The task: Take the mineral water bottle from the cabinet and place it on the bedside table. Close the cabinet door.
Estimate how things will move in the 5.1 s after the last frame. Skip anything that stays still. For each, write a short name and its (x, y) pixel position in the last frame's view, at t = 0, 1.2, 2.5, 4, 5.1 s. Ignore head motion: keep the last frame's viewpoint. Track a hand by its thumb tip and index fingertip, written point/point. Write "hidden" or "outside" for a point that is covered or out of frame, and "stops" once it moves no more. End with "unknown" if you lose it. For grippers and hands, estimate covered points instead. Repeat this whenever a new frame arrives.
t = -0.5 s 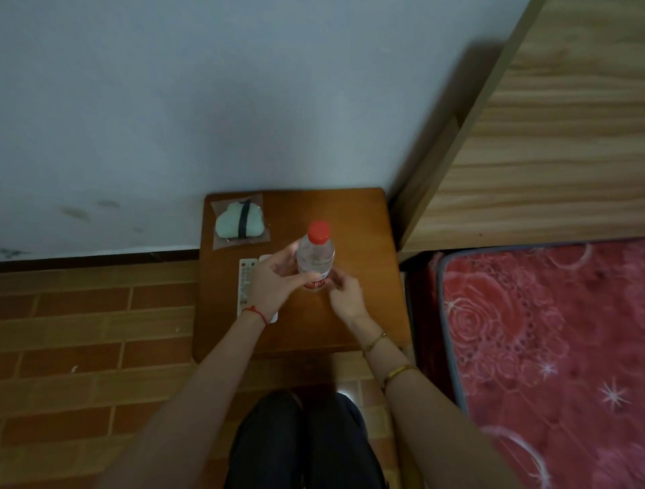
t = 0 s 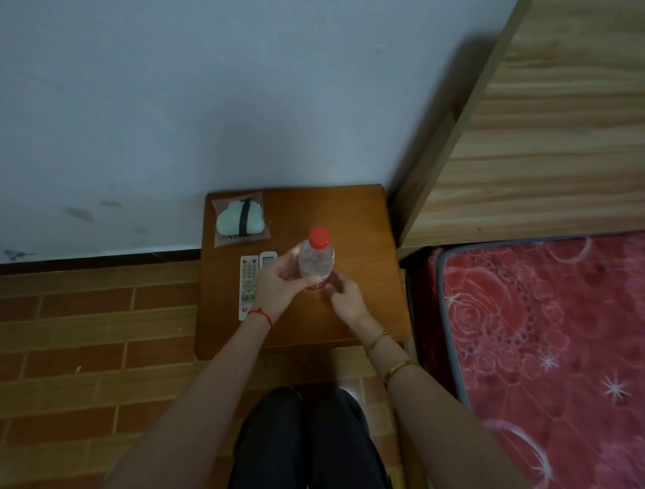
right hand: (327, 290)/(328, 271) (369, 338)/(412, 181) unknown

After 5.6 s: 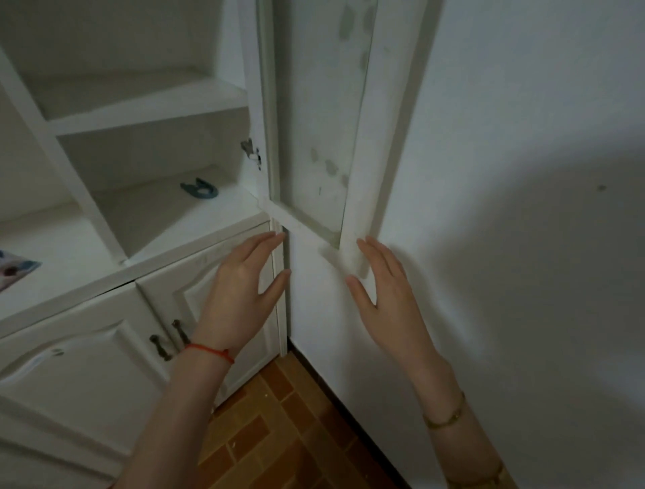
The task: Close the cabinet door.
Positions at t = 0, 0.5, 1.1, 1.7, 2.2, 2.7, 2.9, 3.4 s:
white cabinet door with glass panel: (324, 119) (324, 119) (332, 7) outside outside outside outside outside
left hand: (286, 273)/(281, 237) (367, 112)/(358, 66) (386, 117)/(370, 50) (282, 128)/(247, 59) (112, 115)/(68, 60) (40, 101)/outside (31, 97)/outside (28, 94)/outside
right hand: (351, 273)/(360, 238) (402, 105)/(430, 70) (401, 69)/(411, 34) (282, 79)/(275, 26) (98, 84)/(73, 10) (35, 85)/outside (28, 83)/outside (29, 83)/outside

